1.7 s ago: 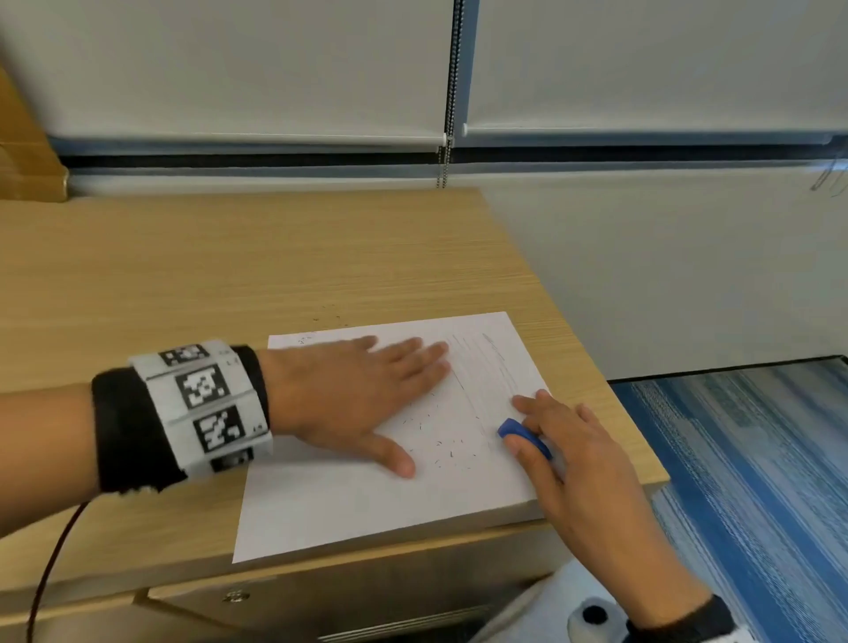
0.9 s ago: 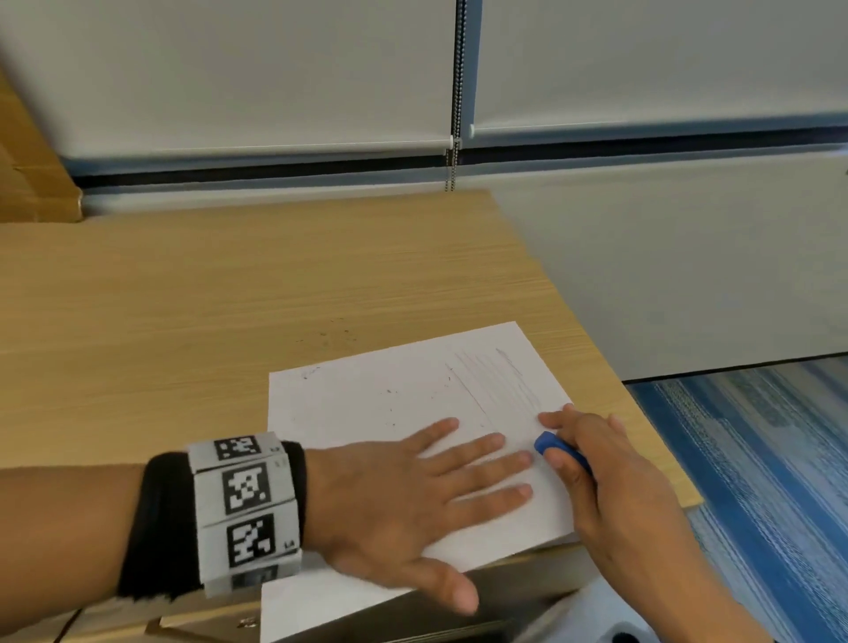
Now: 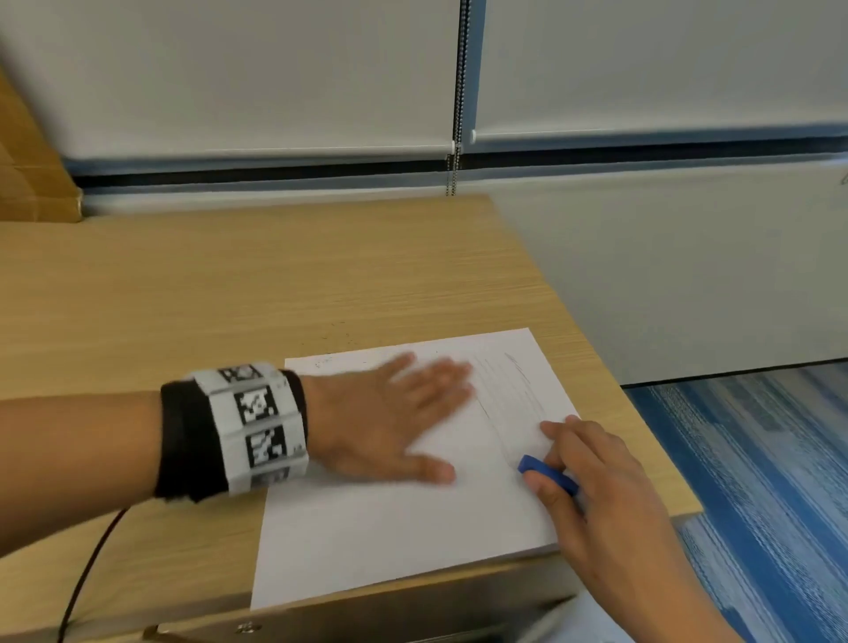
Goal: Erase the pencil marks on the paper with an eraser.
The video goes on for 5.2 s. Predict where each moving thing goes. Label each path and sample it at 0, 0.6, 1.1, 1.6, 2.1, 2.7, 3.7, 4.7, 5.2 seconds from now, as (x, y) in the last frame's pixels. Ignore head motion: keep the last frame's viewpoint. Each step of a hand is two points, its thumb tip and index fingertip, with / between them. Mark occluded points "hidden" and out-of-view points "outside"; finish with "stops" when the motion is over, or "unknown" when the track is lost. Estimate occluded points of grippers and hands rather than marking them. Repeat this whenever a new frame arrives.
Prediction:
blue eraser: (549, 475) (547, 476) (547, 475) (545, 462) (450, 366) (462, 393) (459, 397) (468, 405) (472, 439)
left hand: (452, 476)/(467, 385) (443, 593)/(495, 473) (419, 508)/(450, 416) (449, 449)/(444, 341) (426, 464)/(434, 345) (426, 465)/(432, 344) stops
right hand: (525, 474)/(543, 481) (526, 474)/(539, 480) (523, 470)/(538, 477) (516, 456)/(532, 459) (443, 365)/(448, 363) (454, 392)/(457, 388) (452, 391)/(456, 386) (463, 402)/(470, 396) (463, 434)/(469, 427)

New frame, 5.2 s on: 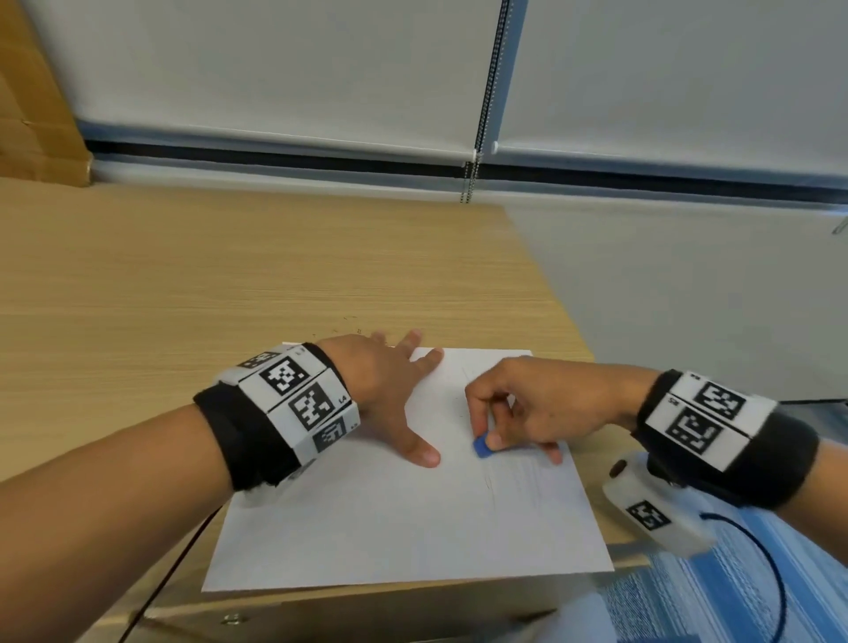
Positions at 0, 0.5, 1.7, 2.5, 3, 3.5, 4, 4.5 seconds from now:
blue eraser: (484, 445) (485, 435) (483, 373) (465, 360) (466, 359) (478, 359) (470, 362) (466, 382)
right hand: (475, 440)/(481, 434) (480, 436)/(493, 430) (478, 372)/(478, 373) (458, 357)/(490, 371) (459, 360)/(494, 373) (467, 360)/(504, 374) (460, 360)/(495, 377) (460, 378)/(494, 391)

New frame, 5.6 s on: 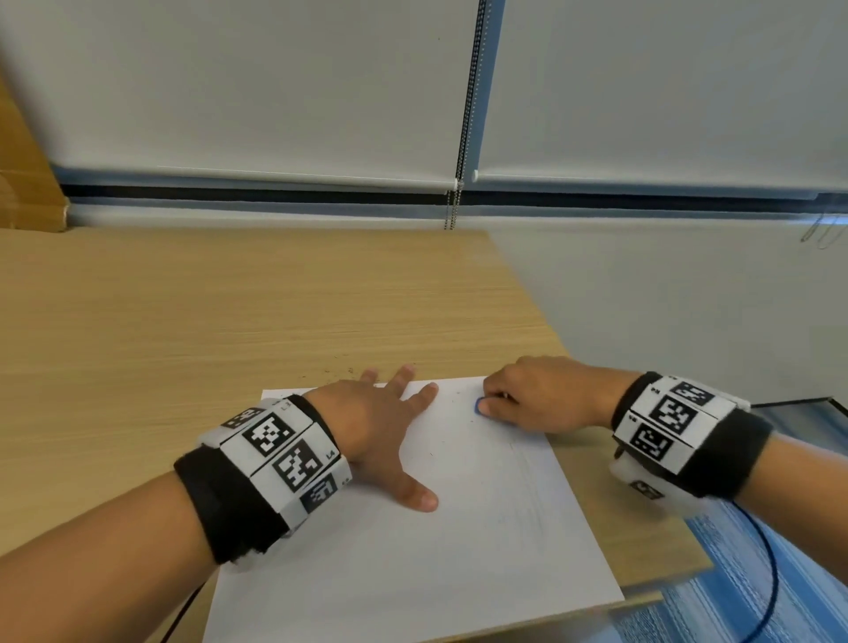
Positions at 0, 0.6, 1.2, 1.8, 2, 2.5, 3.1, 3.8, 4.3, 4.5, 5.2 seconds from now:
blue eraser: (480, 404) (482, 408) (475, 423) (453, 410) (496, 350) (483, 376) (471, 393) (501, 416) (492, 416) (482, 395) (487, 396)
white sheet of paper: (399, 492) (399, 492) (399, 492) (386, 500) (398, 493) (398, 493) (398, 493) (384, 500) (376, 503) stops
left hand: (430, 512)/(435, 386) (428, 512)/(434, 385) (427, 513)/(435, 386) (429, 511)/(433, 385) (428, 512)/(434, 385) (428, 513)/(438, 387) (416, 521)/(431, 385) (472, 509)/(481, 399) (447, 524)/(470, 394) (445, 522)/(469, 391) (447, 520)/(465, 389)
right hand: (471, 404)/(510, 417) (473, 411)/(508, 425) (473, 418)/(509, 432) (448, 404)/(480, 417) (489, 348)/(522, 368) (474, 368)/(503, 380) (464, 391)/(496, 405) (488, 418)/(505, 418) (487, 419)/(500, 418) (475, 395)/(487, 395) (478, 401)/(500, 404)

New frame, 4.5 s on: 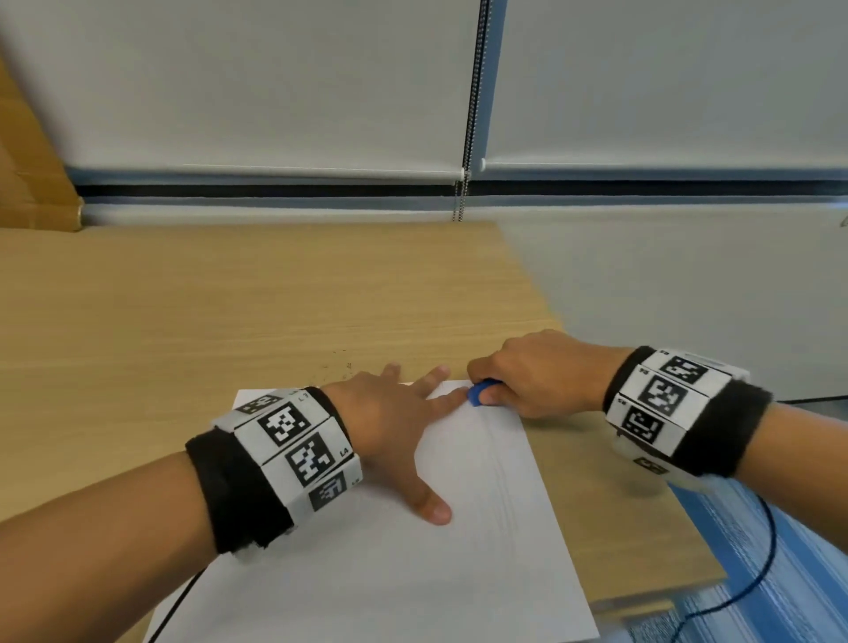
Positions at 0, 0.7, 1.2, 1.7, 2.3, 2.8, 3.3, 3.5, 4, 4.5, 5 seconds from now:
blue eraser: (482, 391) (488, 393) (491, 412) (499, 468) (485, 471) (471, 420) (463, 443) (464, 481) (476, 417) (486, 433) (486, 464)
left hand: (440, 523)/(469, 388) (442, 521)/(465, 385) (441, 519)/(466, 385) (442, 521)/(465, 385) (443, 519)/(467, 385) (442, 518)/(467, 385) (445, 520)/(467, 386) (442, 518)/(465, 384) (442, 521)/(466, 385) (444, 519)/(465, 390) (433, 569)/(475, 409)
right hand: (475, 392)/(488, 391) (478, 398)/(502, 401) (480, 414)/(513, 416) (492, 466)/(522, 468) (478, 468)/(501, 466) (462, 420)/(463, 413) (454, 445)/(459, 435) (454, 484)/(466, 472) (462, 417)/(470, 404) (474, 433)/(494, 433) (471, 468)/(495, 470)

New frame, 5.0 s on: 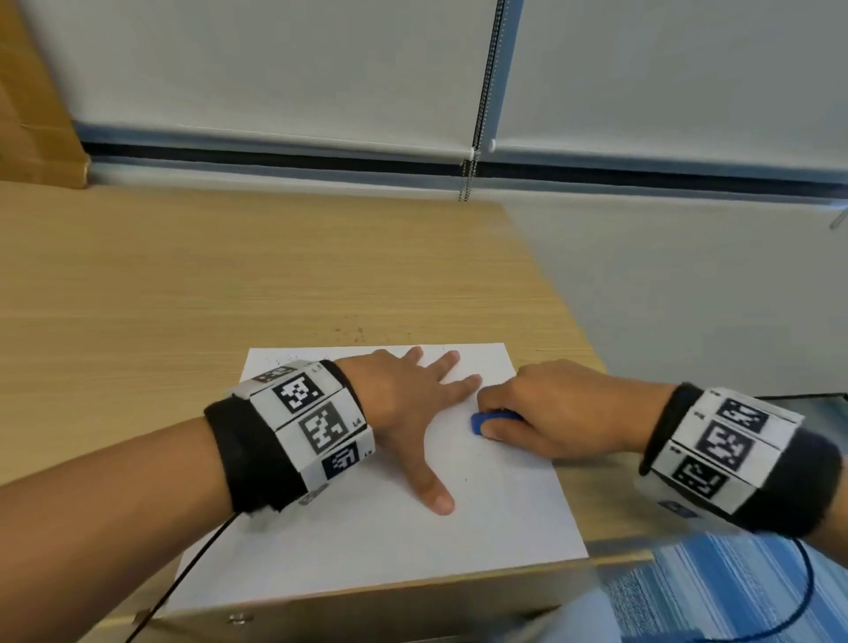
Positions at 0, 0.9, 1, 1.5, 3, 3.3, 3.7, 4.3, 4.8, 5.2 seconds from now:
blue eraser: (492, 420) (475, 444) (470, 501) (473, 398) (479, 439) (479, 426) (478, 436) (487, 408) (508, 486) (504, 432)
left hand: (441, 511)/(481, 373) (434, 505)/(475, 367) (433, 505)/(468, 363) (437, 506)/(461, 359) (431, 506)/(470, 366) (432, 505)/(470, 365) (428, 505)/(470, 365) (430, 505)/(473, 366) (431, 505)/(475, 367) (427, 502)/(467, 381)
right hand: (478, 423)/(500, 426) (461, 456)/(490, 457) (458, 506)/(485, 504) (459, 403)/(497, 411) (466, 442)/(509, 442) (467, 433)/(509, 435) (469, 441)/(508, 441) (479, 415)/(513, 420) (491, 486)/(510, 474) (488, 444)/(498, 436)

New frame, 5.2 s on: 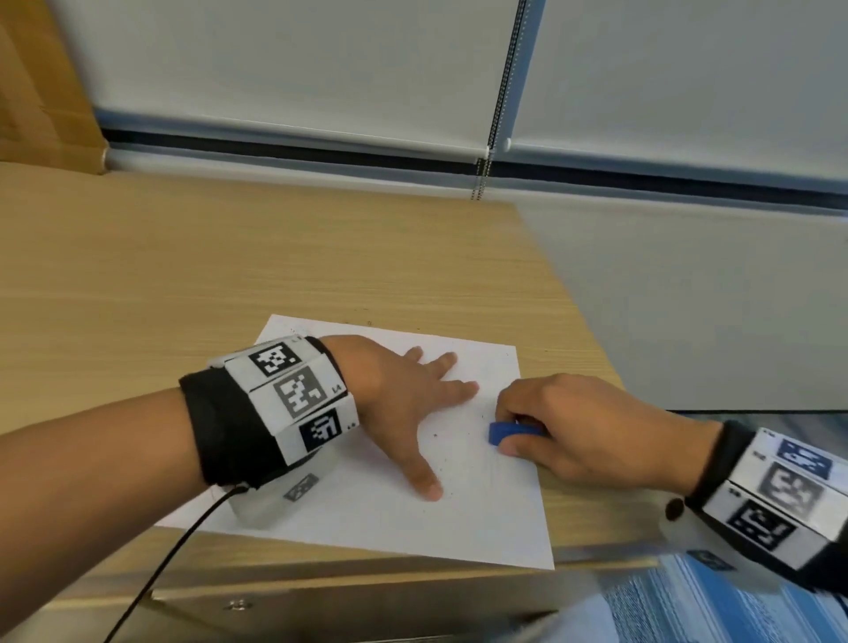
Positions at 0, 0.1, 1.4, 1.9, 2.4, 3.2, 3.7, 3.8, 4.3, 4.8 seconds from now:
blue eraser: (511, 431) (501, 430) (499, 425) (494, 442) (493, 499) (502, 472) (508, 420) (504, 483) (509, 419) (496, 412)
left hand: (431, 498)/(475, 379) (452, 512)/(477, 386) (431, 523)/(466, 371) stops
right hand: (495, 442)/(505, 434) (482, 437)/(489, 429) (481, 436)/(489, 432) (477, 449)/(478, 442) (476, 502)/(481, 497) (485, 478)/(501, 479) (492, 433)/(515, 436) (486, 489)/(515, 488) (492, 426)/(536, 424) (477, 416)/(517, 417)

